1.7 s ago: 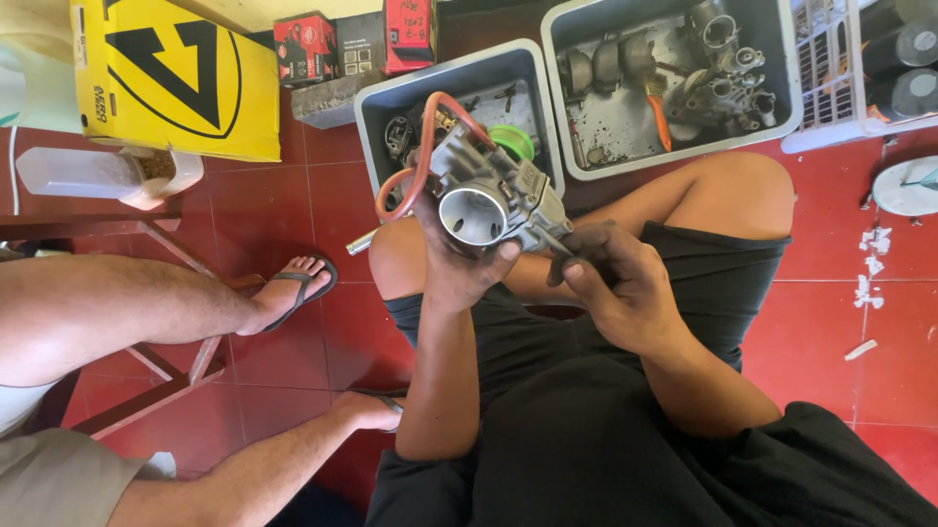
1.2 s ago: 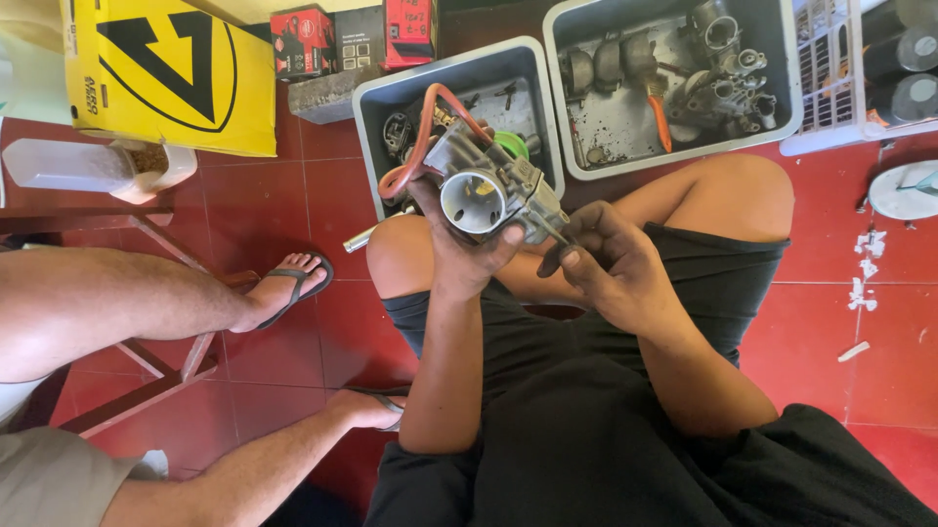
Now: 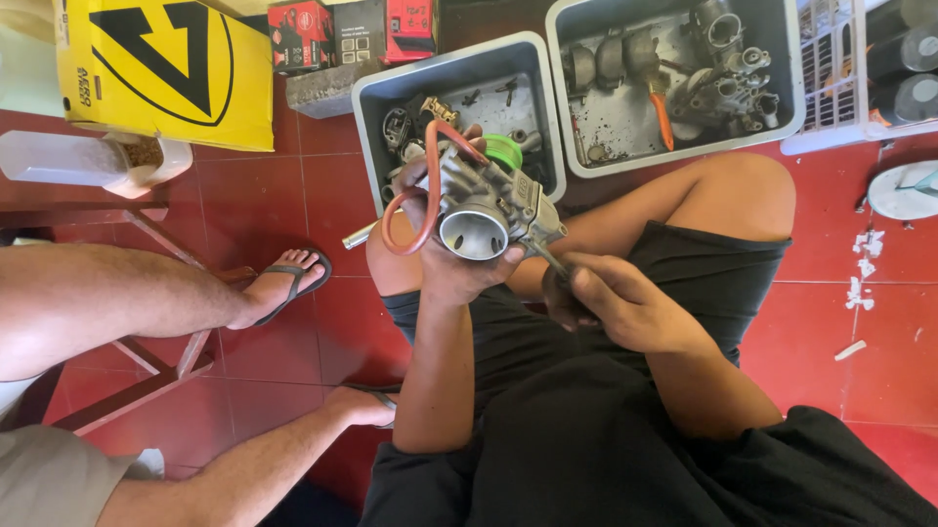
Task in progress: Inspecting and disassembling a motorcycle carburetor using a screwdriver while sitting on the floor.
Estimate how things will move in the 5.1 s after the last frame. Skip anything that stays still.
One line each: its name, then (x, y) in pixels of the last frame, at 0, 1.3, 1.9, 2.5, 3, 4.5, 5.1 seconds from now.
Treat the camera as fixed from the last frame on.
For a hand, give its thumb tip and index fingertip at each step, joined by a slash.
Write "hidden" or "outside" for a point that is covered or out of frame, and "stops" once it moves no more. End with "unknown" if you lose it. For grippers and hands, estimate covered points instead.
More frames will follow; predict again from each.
metal carburetor with red hose: (485, 202) (479, 202) (485, 199) (481, 196) (491, 206) (504, 207) (486, 191)
black-handled screwdriver: (561, 268) (560, 264) (559, 261) (564, 256) (568, 262) (599, 254) (597, 246)
left hand: (530, 253)/(428, 166) (514, 249)/(419, 166) (529, 242)/(434, 160) (522, 240)/(426, 164) (534, 251)/(440, 162) (550, 243)/(441, 176) (530, 220)/(418, 168)
right hand: (579, 270)/(550, 310) (548, 273)/(541, 261) (575, 258)/(536, 285) (563, 267)/(548, 249) (580, 265)/(545, 255) (577, 257)/(596, 240) (577, 249)/(595, 232)

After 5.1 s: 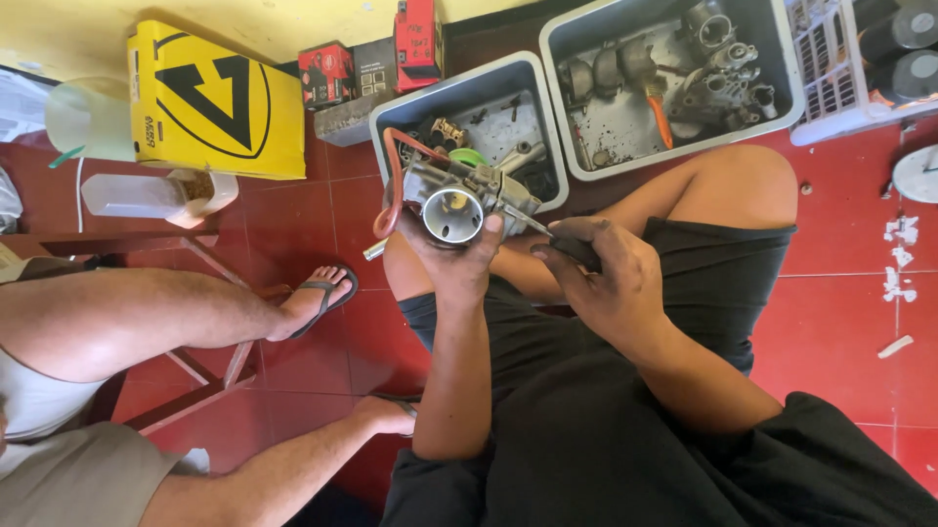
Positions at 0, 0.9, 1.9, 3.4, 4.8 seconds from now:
metal carburetor with red hose: (463, 196) (470, 206) (478, 208) (477, 220) (536, 205)
black-handled screwdriver: (557, 239) (560, 253) (575, 249) (558, 263) (564, 192)
left hand: (505, 221)/(402, 179) (513, 232)/(408, 185) (519, 235)/(440, 177) (528, 251)/(427, 186) (494, 198)/(497, 178)
right hand: (539, 242)/(554, 226) (543, 257)/(557, 240) (551, 259)/(568, 238) (535, 285)/(566, 260) (574, 218)/(554, 203)

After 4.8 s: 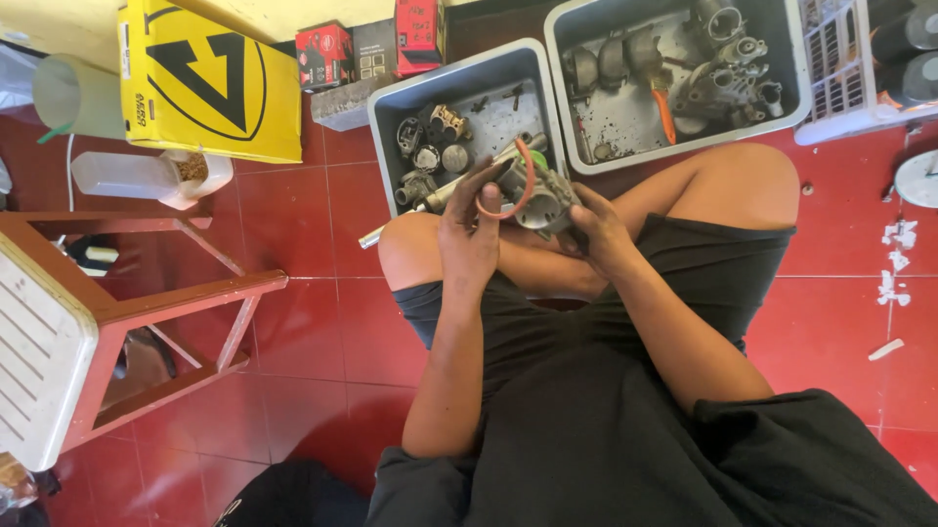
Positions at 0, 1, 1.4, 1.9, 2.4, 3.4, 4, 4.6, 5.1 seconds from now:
metal carburetor with red hose: (536, 195) (545, 177) (544, 185) (536, 189) (523, 194) (528, 196) (524, 196) (544, 192) (521, 188)
black-handled screwdriver: (566, 183) (585, 167) (583, 170) (582, 172) (564, 177) (564, 184) (562, 181) (579, 172) (570, 183)
left hand: (494, 185)/(498, 165) (489, 175)/(490, 164) (538, 218)/(510, 171) (546, 219)/(497, 167) (532, 222)/(478, 171) (540, 216)/(485, 167) (538, 222)/(488, 172) (536, 211)/(461, 159) (537, 206)/(454, 166)
right hand: (575, 209)/(554, 194) (550, 206)/(568, 178) (544, 214)/(567, 181) (548, 203)/(566, 185) (556, 202)/(546, 191) (564, 193)/(547, 193) (554, 203)/(550, 198) (566, 203)/(563, 191) (563, 192)/(555, 192)

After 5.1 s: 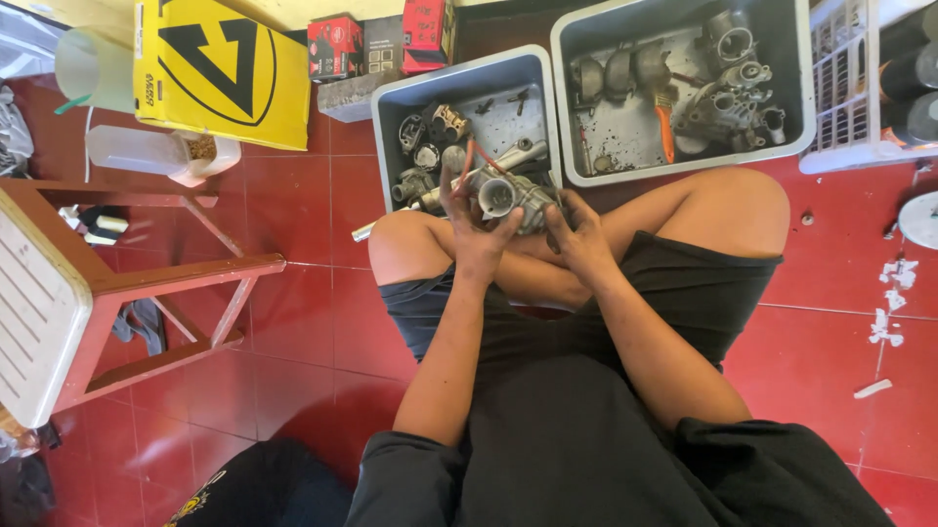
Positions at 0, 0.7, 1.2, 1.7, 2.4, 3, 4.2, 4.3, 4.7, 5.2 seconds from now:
metal carburetor with red hose: (509, 198) (480, 201) (482, 202) (470, 199) (469, 195) (475, 193) stops
black-handled screwdriver: (558, 196) (595, 180) (592, 183) (526, 222) (528, 226) (537, 227) stops
left hand: (524, 217)/(444, 172) (488, 211)/(425, 186) (489, 214)/(417, 184) (489, 216)/(397, 180) (494, 215)/(398, 171) (503, 214)/(408, 164) (502, 216)/(407, 157) stops
right hand: (549, 205)/(543, 204) (569, 187)/(572, 178) (569, 188)/(569, 178) (524, 233)/(523, 215) (531, 231)/(523, 220) (526, 235)/(533, 212) (534, 235)/(526, 246) (530, 240)/(535, 239) (550, 219)/(534, 246) (525, 236)/(527, 231)

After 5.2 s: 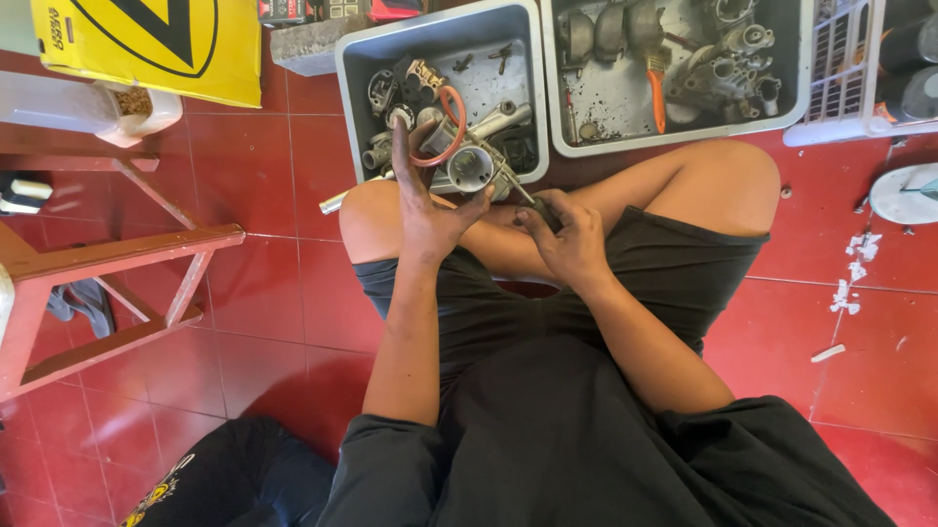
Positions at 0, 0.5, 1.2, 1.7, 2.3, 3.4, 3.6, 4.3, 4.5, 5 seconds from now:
metal carburetor with red hose: (471, 161) (474, 164) (472, 167) (479, 167) (470, 171) (490, 191) (483, 184) (488, 186) (489, 188) (495, 194)
black-handled screwdriver: (532, 202) (527, 204) (523, 207) (529, 208) (531, 211) (564, 162) (544, 173) (535, 182) (530, 183) hidden
left hand: (494, 186)/(394, 120) (495, 194)/(402, 121) (492, 198)/(406, 123) (500, 193)/(417, 119) (493, 199)/(406, 128) (504, 207)/(418, 153) (490, 189)/(408, 155) (483, 177)/(435, 161) (481, 177)/(434, 162) (496, 190)/(437, 163)
right hand: (521, 211)/(523, 207) (535, 201)/(520, 232) (540, 205)/(514, 218) (533, 218)/(526, 213) (519, 220)/(523, 205) (556, 170)/(553, 162) (533, 183)/(538, 169) (525, 183)/(528, 181) (526, 181)/(525, 187) (523, 178)/(518, 190)

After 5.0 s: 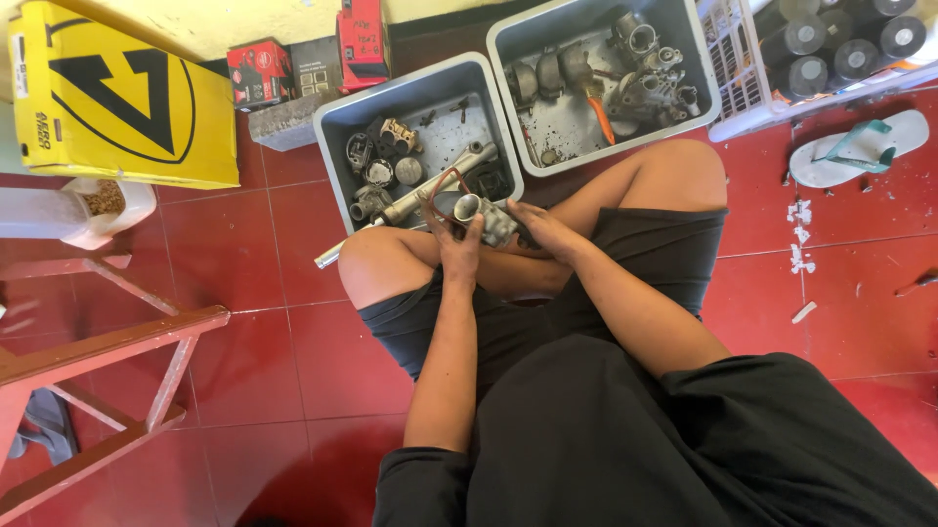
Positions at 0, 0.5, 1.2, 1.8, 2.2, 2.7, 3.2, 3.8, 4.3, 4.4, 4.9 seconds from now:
metal carburetor with red hose: (482, 218) (503, 211) (502, 203) (500, 207) (495, 207) (507, 197) (507, 198) (499, 202) (493, 205) (500, 200) (507, 196)
black-handled screwdriver: hidden hidden hidden (517, 179) (524, 173) (533, 166) (528, 164) (519, 176) (519, 172) (519, 172) (531, 166)
left hand: (484, 213)/(425, 199) (464, 214)/(457, 200) (481, 213)/(473, 210) (474, 217)/(474, 217) (464, 212)/(454, 203) (446, 218)/(447, 212) (456, 217)/(454, 210) (447, 216)/(452, 207) (438, 220)/(443, 212) (452, 216)/(456, 208) (457, 214)/(455, 199)
right hand: (506, 198)/(500, 213) (515, 192)/(513, 200) (514, 190)/(510, 190) (498, 214)/(517, 181) (494, 218)/(516, 183) (516, 189)/(530, 174) (500, 204)/(529, 168) (492, 222)/(523, 173) (488, 230)/(514, 178) (494, 219)/(525, 174) (503, 199)/(529, 172)

